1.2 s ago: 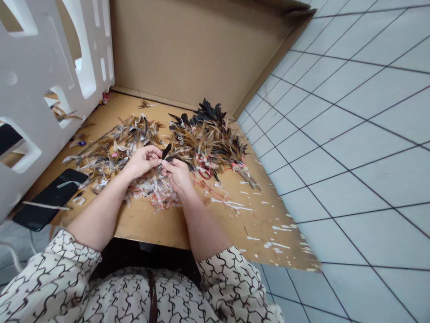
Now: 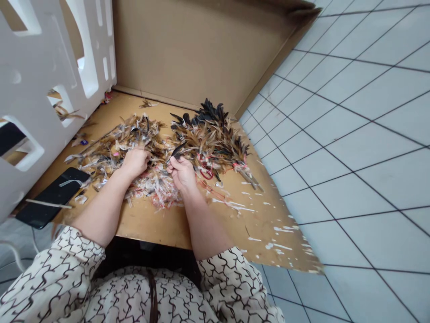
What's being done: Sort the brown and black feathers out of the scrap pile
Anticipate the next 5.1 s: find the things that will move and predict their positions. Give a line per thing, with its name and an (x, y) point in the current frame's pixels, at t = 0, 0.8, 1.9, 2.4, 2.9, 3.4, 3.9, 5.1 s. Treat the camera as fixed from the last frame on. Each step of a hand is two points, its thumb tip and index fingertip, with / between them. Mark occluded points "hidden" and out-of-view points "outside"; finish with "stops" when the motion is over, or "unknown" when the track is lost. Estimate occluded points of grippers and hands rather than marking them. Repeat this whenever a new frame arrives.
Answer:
dark brown feather: (149, 161) (171, 151) (173, 150) hidden hidden hidden hidden hidden
left hand: (145, 159)/(149, 161) (167, 164)/(164, 156) (171, 165)/(166, 166) (153, 177)/(151, 176) (160, 156)/(154, 154) (167, 161)/(159, 158) (169, 160)/(162, 158) (166, 161)/(159, 159)
right hand: (166, 156)/(173, 161) (163, 160)/(166, 162) (163, 158)/(166, 161) (166, 157)/(170, 159) (164, 158)/(167, 159) (158, 162)/(163, 165) (158, 163)/(164, 164) (161, 161)/(165, 163)

